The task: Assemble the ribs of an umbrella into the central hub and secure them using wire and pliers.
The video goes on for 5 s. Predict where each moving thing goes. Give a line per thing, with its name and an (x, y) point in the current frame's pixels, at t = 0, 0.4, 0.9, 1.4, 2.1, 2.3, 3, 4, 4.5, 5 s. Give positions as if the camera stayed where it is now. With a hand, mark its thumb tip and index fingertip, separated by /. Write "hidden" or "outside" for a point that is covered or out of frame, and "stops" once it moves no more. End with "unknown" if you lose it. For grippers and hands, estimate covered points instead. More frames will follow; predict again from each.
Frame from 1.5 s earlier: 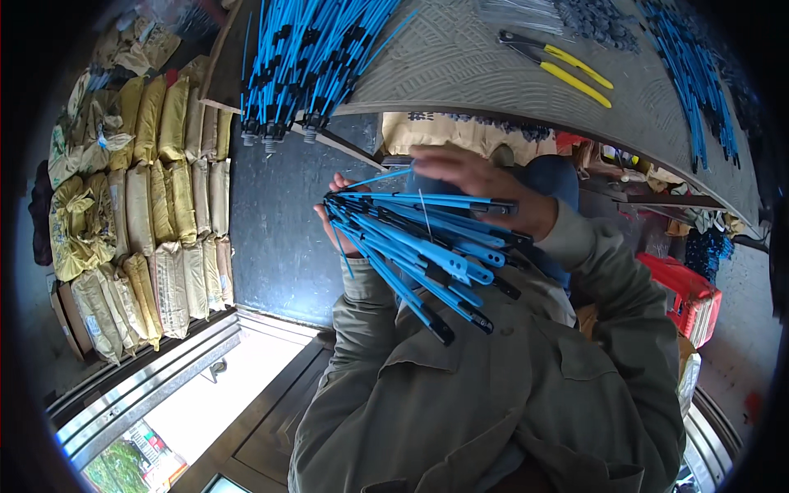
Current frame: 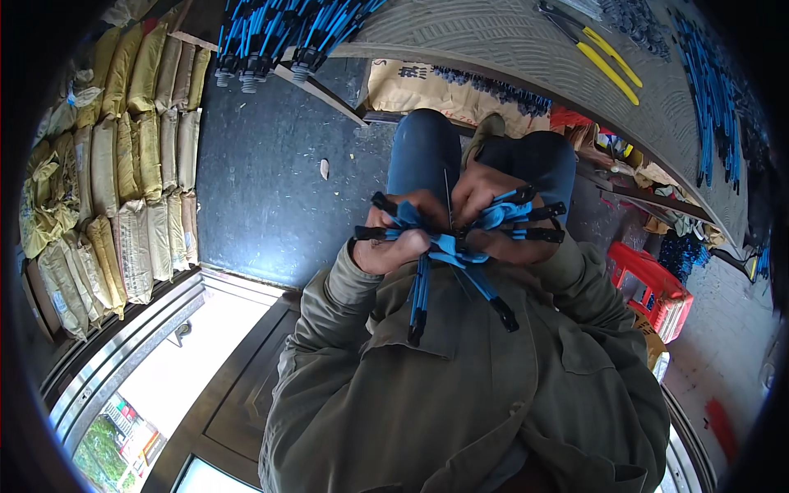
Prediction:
blue umbrella rib assembly: (450, 244) (478, 201) (456, 227) (457, 251) (453, 241) (452, 239) (459, 236) (446, 202) (449, 204) (457, 208)
left hand: (436, 246)/(437, 232) (453, 234)/(459, 170) (440, 229)/(438, 215) (447, 245)/(440, 237) (436, 238)/(437, 244) (433, 238)/(436, 244) (456, 249)/(446, 242) (441, 206)/(438, 183) (434, 213)/(444, 188) (442, 223)/(456, 199)
right hand: (469, 254)/(466, 228) (489, 178)/(485, 174) (469, 227)/(470, 207) (461, 269)/(468, 245) (476, 264)/(473, 234) (463, 267)/(469, 226) (462, 237)/(480, 215) (464, 191)/(473, 162) (661, 21)/(668, 29) unknown

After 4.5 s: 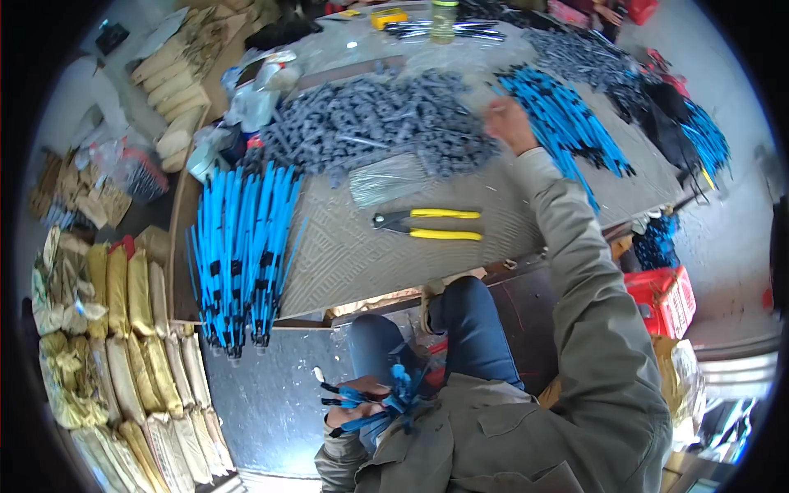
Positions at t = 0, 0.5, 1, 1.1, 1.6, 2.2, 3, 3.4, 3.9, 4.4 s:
blue umbrella rib assembly: (385, 397) (391, 396) (403, 406) (397, 413) (362, 391) (443, 420) (424, 403) (422, 399) (421, 400) (418, 406)
grey plastic hub: hidden (458, 131) (386, 390) (393, 410) hidden hidden (420, 394) (418, 391) (419, 393) (413, 399)
left hand: (377, 407)/(377, 388) (386, 410)/(389, 391) (392, 410)/(387, 388) (389, 413)/(381, 390) (319, 377)/(323, 365) (430, 415)/(425, 401) (429, 405)/(409, 393) (425, 402)/(406, 386) (420, 409)/(407, 397) (416, 414)/(403, 400)
right hand: (479, 112)/(491, 109) (464, 115)/(469, 90) (403, 389)/(382, 368) (416, 403)/(384, 387) (382, 397)/(369, 362) (460, 414)/(450, 401) (427, 393)/(422, 383) (424, 388)/(419, 379) (423, 387)/(422, 382) (422, 404)/(422, 392)

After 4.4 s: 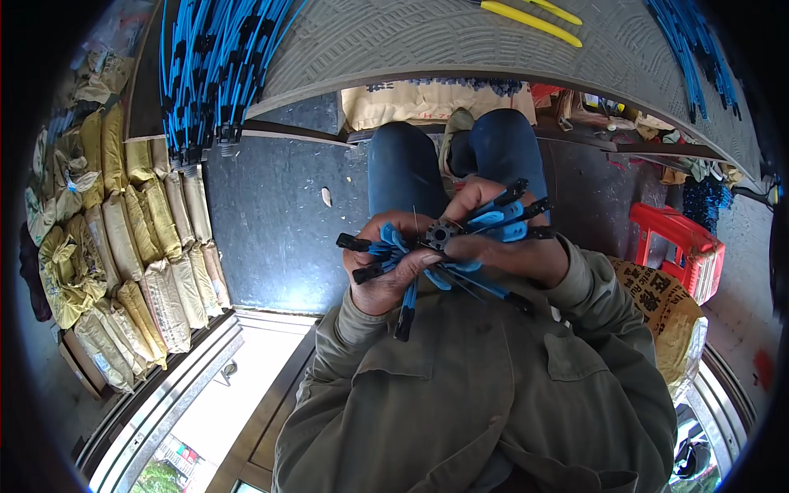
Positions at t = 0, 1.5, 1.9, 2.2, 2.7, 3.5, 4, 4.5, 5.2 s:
blue umbrella rib assembly: (444, 246) (441, 306) (437, 313) (440, 307) (411, 205) (430, 216) (458, 232) (422, 283) (429, 277)
grey plastic hub: (440, 234) (447, 301) (444, 309) (442, 302) (410, 200) (433, 216) (426, 248) (419, 279) (427, 275)
left hand: (438, 258)/(423, 231) (416, 318)/(415, 292) (416, 323)/(411, 296) (417, 300)/(410, 283) (377, 282)/(350, 242) (428, 235)/(414, 198) (457, 257)/(455, 218) (426, 320)/(434, 259) (459, 282)/(444, 254)
right hand: (454, 245)/(457, 225) (459, 319)/(453, 287) (455, 323)/(451, 292) (457, 321)/(446, 276) (419, 227)/(425, 190) (448, 250)/(451, 209) (476, 265)/(477, 229) (457, 288)/(446, 268) (447, 273)/(454, 260)

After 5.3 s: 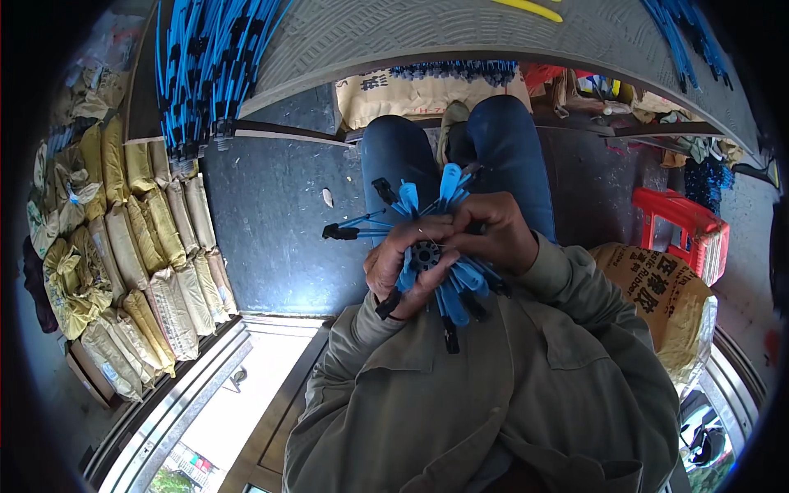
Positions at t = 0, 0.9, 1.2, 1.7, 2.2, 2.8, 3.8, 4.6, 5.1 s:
yellow-handled pliers: (528, 7) (528, 7) outside (506, 222) (487, 201) (468, 213) (471, 206) (488, 252) (469, 211)
blue umbrella rib assembly: (429, 256) (419, 223) (428, 195) (387, 196) (413, 229) (413, 229) (410, 227) (417, 248) (411, 229)
grey plastic hub: (425, 255) (410, 236) (421, 205) (374, 212) (400, 240) (393, 242) (389, 238) (395, 251) (391, 236)
left hand: (459, 257)/(441, 230) (441, 234)/(431, 218) (452, 210)/(443, 190) (413, 220)/(402, 186) (426, 240)/(425, 211) (429, 251)/(423, 207) (439, 271)/(416, 194) (436, 291)/(437, 223) (439, 265)/(416, 204)
right hand: (447, 251)/(453, 237) (513, 102)/(514, 67) outside (549, 227)/(509, 252) (526, 172)/(502, 149) (509, 199)/(490, 175) (506, 202)/(496, 175) (530, 279)/(496, 223) (502, 229)/(484, 198)

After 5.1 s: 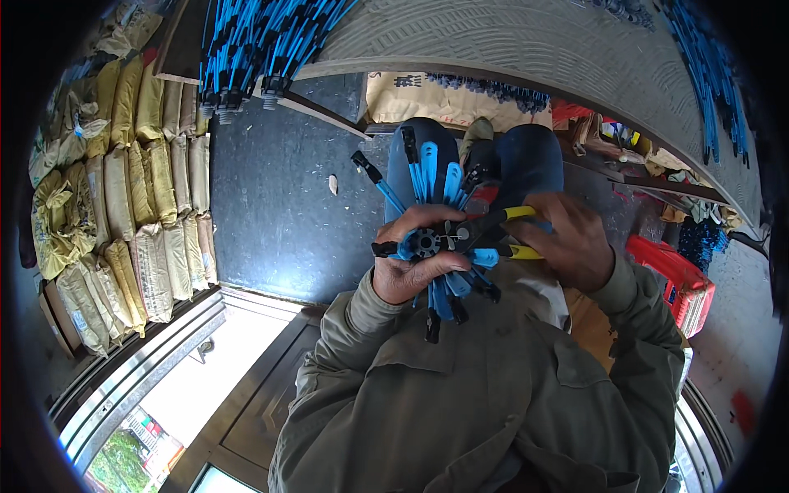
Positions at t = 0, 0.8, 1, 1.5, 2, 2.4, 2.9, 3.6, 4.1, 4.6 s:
yellow-handled pliers: (499, 232) (528, 245) (532, 257) (526, 193) (640, 49) (638, 42) (650, 66) stops
blue umbrella rib assembly: (432, 237) (460, 232) (462, 239) (411, 183) (172, 21) outside stops
grey plastic hub: (425, 243) (447, 246) (449, 253) (396, 205) hidden hidden hidden hidden hidden hidden
bunch of blue umbrella ribs: hidden hidden hidden hidden hidden hidden (658, 35) (603, 91) (523, 130) (518, 139)
blue umbrella rib: hidden hidden hidden hidden hidden hidden hidden (733, 104) (693, 57) (743, 135)
left hand: (469, 279)/(454, 216) (476, 283)/(469, 229) (471, 296)/(473, 245) (398, 233)/(407, 185) unknown
right hand: (524, 254)/(516, 223) (552, 249)/(561, 224) (564, 279)/(565, 246) (550, 220)/(560, 186) (633, 79)/(650, 68) (634, 73)/(650, 67) (674, 63)/(684, 65) (608, 143)/(623, 142) (677, 77)/(682, 79) (720, 138)/(720, 124)

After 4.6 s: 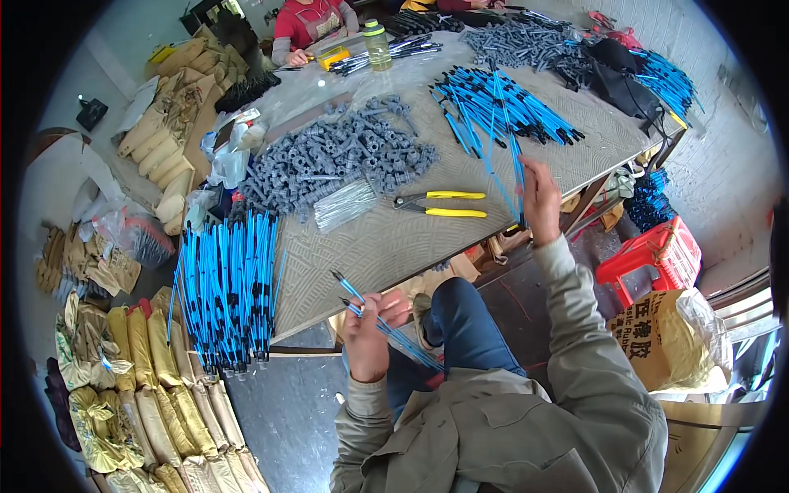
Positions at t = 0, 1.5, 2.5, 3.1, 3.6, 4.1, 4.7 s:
bunch of blue umbrella ribs: (388, 328) (368, 310) (343, 285) (356, 271) (325, 321) (320, 320) (368, 347)
blue umbrella rib: hidden (446, 92) (505, 203) (366, 248) hidden hidden hidden
pile of blue umbrella ribs: (505, 105) (505, 105) (505, 105) (505, 105) (493, 110) (458, 133) (451, 142)
left hand: (367, 301)/(377, 291) (343, 304)/(373, 309) (313, 277)/(334, 237) (355, 255)/(352, 239) (267, 312)/(266, 299) (282, 314)/(287, 300) (354, 340)/(364, 323)
right hand: (531, 170)/(522, 162) (461, 114)/(466, 109) (493, 236)/(490, 221) (425, 261)/(420, 236) (494, 89)/(516, 86) (452, 129)/(475, 107) (491, 145)/(490, 134)

